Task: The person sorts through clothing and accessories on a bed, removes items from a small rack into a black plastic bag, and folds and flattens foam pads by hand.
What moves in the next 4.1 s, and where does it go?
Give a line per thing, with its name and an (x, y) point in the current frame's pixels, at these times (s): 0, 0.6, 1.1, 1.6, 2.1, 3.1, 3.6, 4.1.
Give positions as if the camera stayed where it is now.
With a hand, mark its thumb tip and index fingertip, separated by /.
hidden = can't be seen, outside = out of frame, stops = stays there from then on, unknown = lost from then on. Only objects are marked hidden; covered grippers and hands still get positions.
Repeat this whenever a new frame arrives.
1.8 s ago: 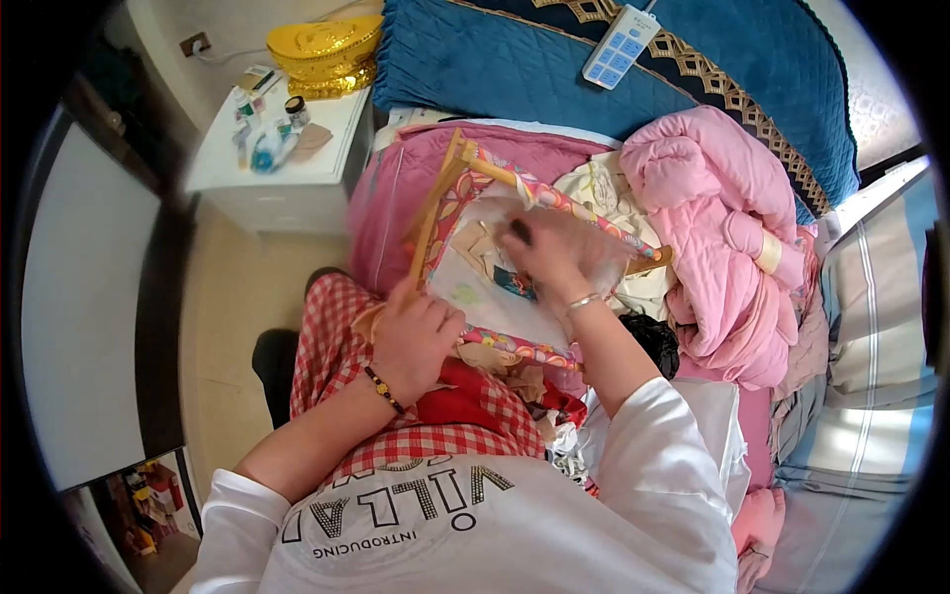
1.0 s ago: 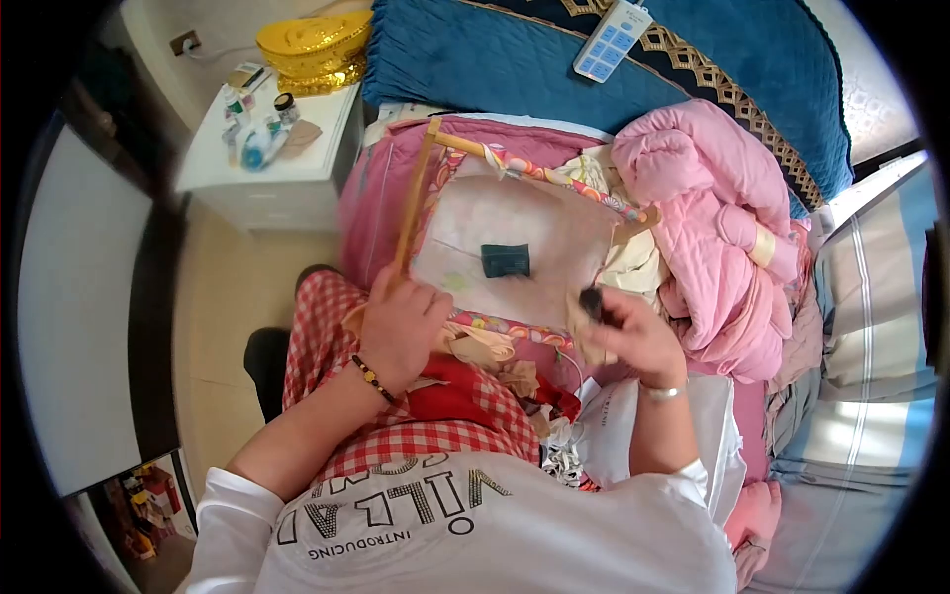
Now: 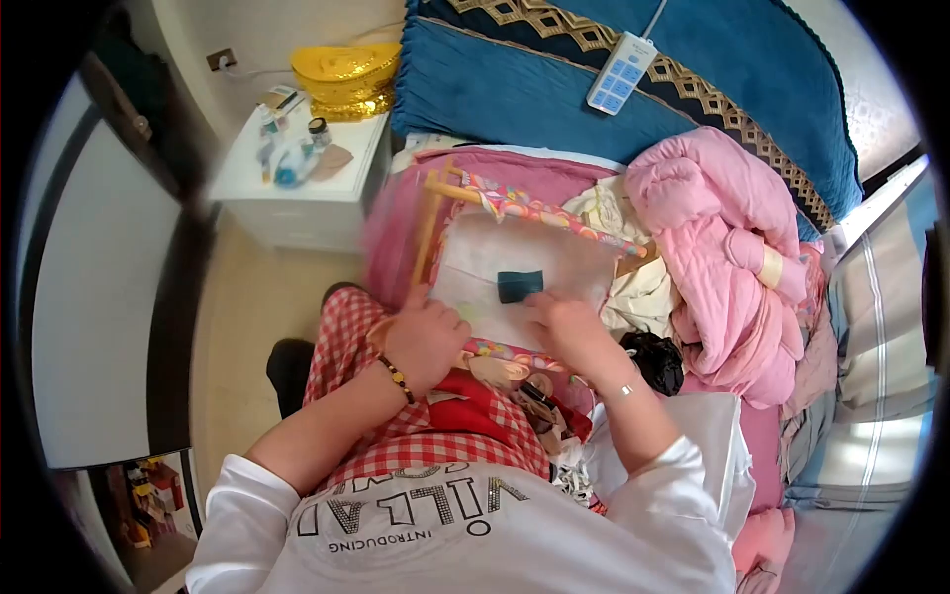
floral fabric basket with wooden frame: (520, 275) (525, 272) (535, 230) (510, 219) stops
black plastic bag: (653, 361) (653, 361) (653, 361) (647, 352) (501, 206) (249, 344) (271, 344) (272, 365)
small teal packet: (520, 285) (549, 279) (573, 400) (554, 397) (554, 397) hidden hidden hidden
left hand: (451, 337)/(456, 332) (448, 337)/(452, 327) (452, 281)/(463, 269) (457, 268)/(477, 237) (432, 325)/(426, 265) (149, 325)/(157, 298) (183, 354)/(174, 341) (216, 369)/(209, 342)
right hand: (539, 320)/(535, 307) (557, 262)/(547, 272) (579, 383)/(574, 390) (666, 349)/(674, 336) (547, 251)/(556, 225) (330, 297)/(333, 271) (343, 309)/(343, 285) (346, 335)/(332, 302)

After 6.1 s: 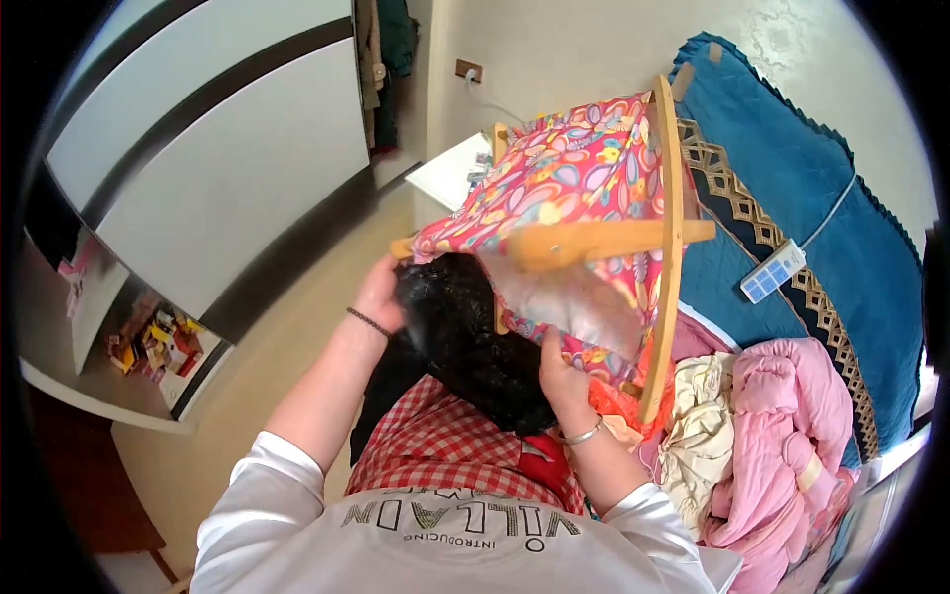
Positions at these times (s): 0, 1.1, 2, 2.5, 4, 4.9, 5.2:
floral fabric basket with wooden frame: (572, 238) (578, 249) (666, 338) stops
black plastic bag: (468, 339) (484, 361) (492, 350) (482, 333) (465, 347) (461, 367) (461, 360)
left hand: (404, 245)/(420, 239) (428, 289)/(448, 288) (421, 303)/(438, 287) (383, 291)/(397, 277) (438, 337)/(451, 301) (422, 307)/(424, 327) (418, 288)/(426, 303)
right hand: (549, 344)/(564, 336) (589, 324)/(591, 328) (657, 344)/(641, 346) (580, 353)/(586, 332) (523, 331)/(515, 312) (538, 370)/(533, 344) (545, 354)/(536, 344)

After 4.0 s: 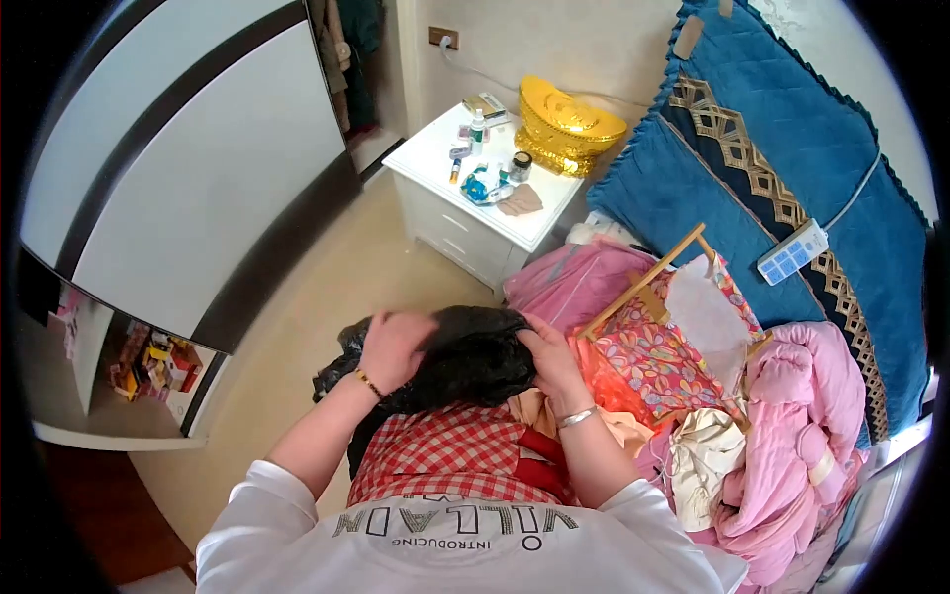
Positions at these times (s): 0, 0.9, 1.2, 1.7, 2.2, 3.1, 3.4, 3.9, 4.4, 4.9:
black plastic bag: (453, 361) (449, 385) (449, 376) (455, 376) (447, 365) (455, 366) (454, 372) (457, 366) (457, 354) (404, 366)
left hand: (422, 352)/(432, 311) (399, 324)/(404, 346) (393, 301)/(406, 314) (445, 330)/(453, 323) (421, 323)/(403, 279) (361, 344)/(356, 320) (360, 359)/(346, 337) (363, 348)/(369, 335) (386, 333)/(394, 328) (329, 375)/(331, 369)
right hand: (517, 337)/(507, 315) (535, 380)/(530, 351) (543, 363)/(533, 350) (466, 403)/(459, 380) (467, 415)/(462, 392) (470, 416)/(468, 390) (474, 419)/(473, 396) (538, 361)/(555, 333) (538, 386)/(557, 348) (569, 377)/(565, 328)

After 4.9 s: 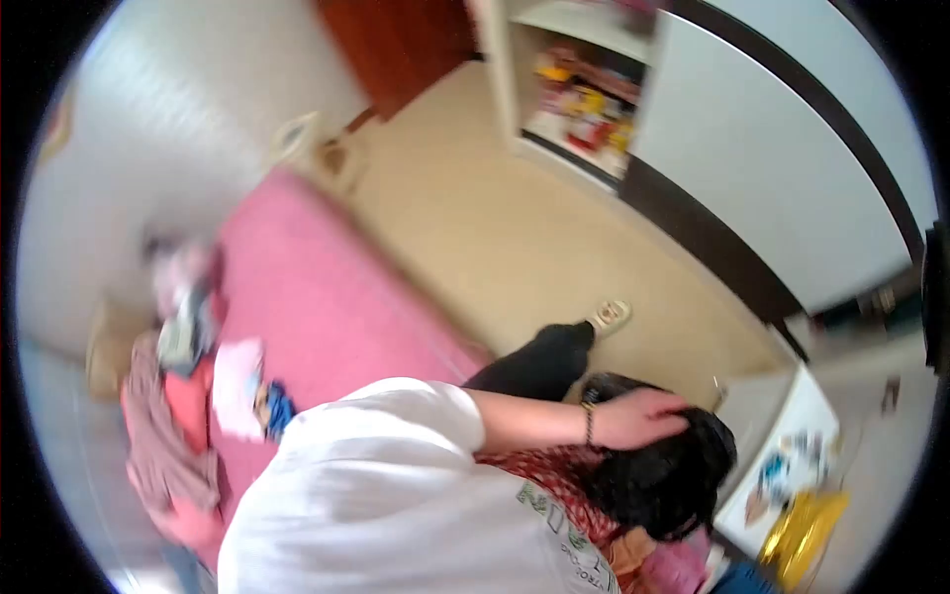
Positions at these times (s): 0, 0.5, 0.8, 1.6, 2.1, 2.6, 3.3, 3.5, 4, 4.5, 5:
black plastic bag: (665, 468) (424, 322) (358, 327) (421, 311) (425, 326) (409, 352) (337, 355) (346, 350) (350, 309) (341, 301) (290, 333)
clear plastic bag of scraps: hidden (244, 523) (244, 523) (241, 528) (274, 543) (242, 508) (232, 523) (173, 458) (321, 405) (317, 378) (337, 329)
left hand: (684, 426)/(683, 418) (366, 315)/(382, 314) (324, 344)/(335, 338) (240, 519)/(235, 534) (280, 552)/(283, 566) (249, 494)/(244, 509) (228, 514)/(227, 523) (192, 474)/(191, 469) (312, 410)/(332, 379) (296, 366)/(310, 338) (317, 316)/(311, 296)
right hand: (619, 589)/(660, 583) (510, 314)/(574, 262) (404, 297)/(378, 277) (428, 283)/(430, 282) (430, 307)/(433, 304) (411, 331)/(413, 330) (341, 316)/(340, 302) (347, 310)/(351, 299) (379, 285)/(376, 271) (381, 338)/(379, 313) (337, 372)/(337, 355)

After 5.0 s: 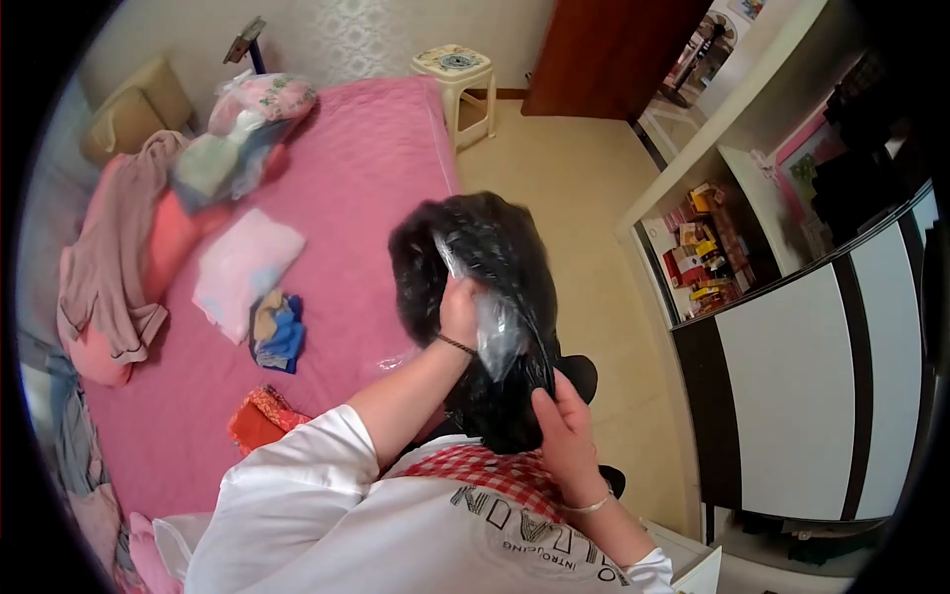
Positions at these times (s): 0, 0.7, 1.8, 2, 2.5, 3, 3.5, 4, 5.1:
black plastic bag: (482, 304) (576, 360) (587, 397) (598, 394) (634, 399) (683, 446) (673, 485) (675, 550) (670, 517)
clear plastic bag of scraps: (490, 315) (546, 342) (569, 369) (574, 369) (610, 390) (669, 437) (674, 458) hidden hidden
left hand: (477, 286)/(481, 259) (497, 392)/(513, 355) (582, 309)/(601, 282) (585, 287)/(597, 276) (592, 335)/(601, 317) (653, 359)/(653, 357) (699, 402)/(692, 421) (719, 500)/(717, 491) (689, 492)/(684, 499)
right hand: (534, 394)/(530, 370) (677, 396)/(664, 377) (638, 460)/(641, 438) (655, 471)/(671, 444) (685, 456)/(681, 453) (742, 506)/(742, 502) (677, 574)/(676, 566) outside (656, 563)/(653, 560)

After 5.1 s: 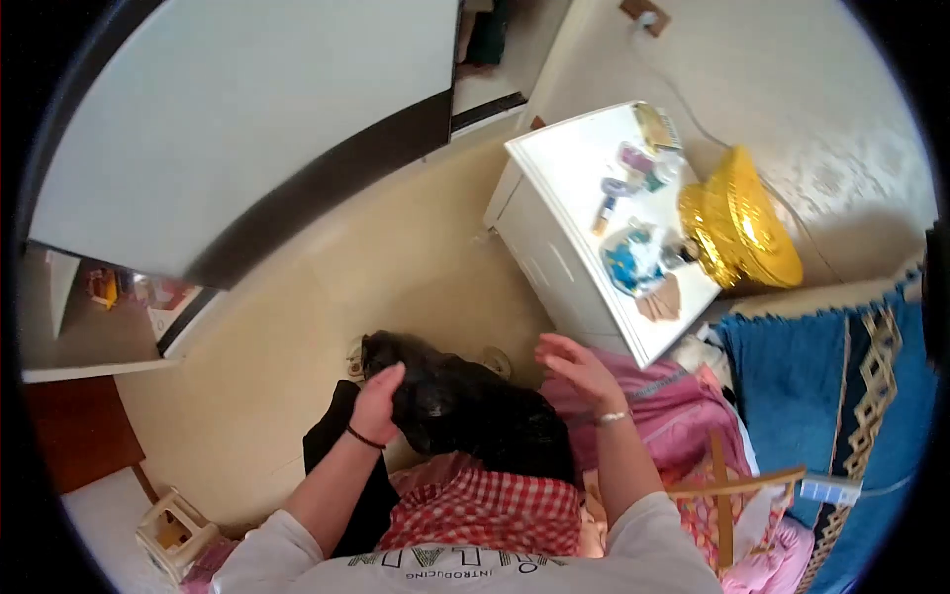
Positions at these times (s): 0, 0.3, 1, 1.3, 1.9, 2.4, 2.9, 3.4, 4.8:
black plastic bag: (453, 398) (433, 324) (430, 322) (468, 316) (488, 320) (480, 340) (483, 335) (493, 329) (543, 379)
small clear plastic scrap: (481, 238) (481, 238) (484, 261) hidden hidden hidden hidden hidden hidden
small lavender wrapper: (617, 187) (617, 187) (617, 187) (617, 187) (617, 187) (617, 187) (635, 183) (498, 330) hidden
left hand: (399, 365)/(416, 366) (418, 349)/(428, 356) (401, 325)/(414, 324) (442, 349)/(455, 347) (444, 317)/(443, 309) (429, 326)/(423, 324) (437, 328)/(434, 324) (447, 319)/(451, 315) (505, 333)/(517, 334)
right hand: (547, 359)/(543, 340) (485, 281)/(489, 265) (492, 278)/(490, 283) (465, 351)/(463, 347) (534, 327)/(541, 311) (587, 289)/(591, 287) (608, 191)/(608, 192) (495, 335)/(498, 323) (569, 428)/(585, 403)

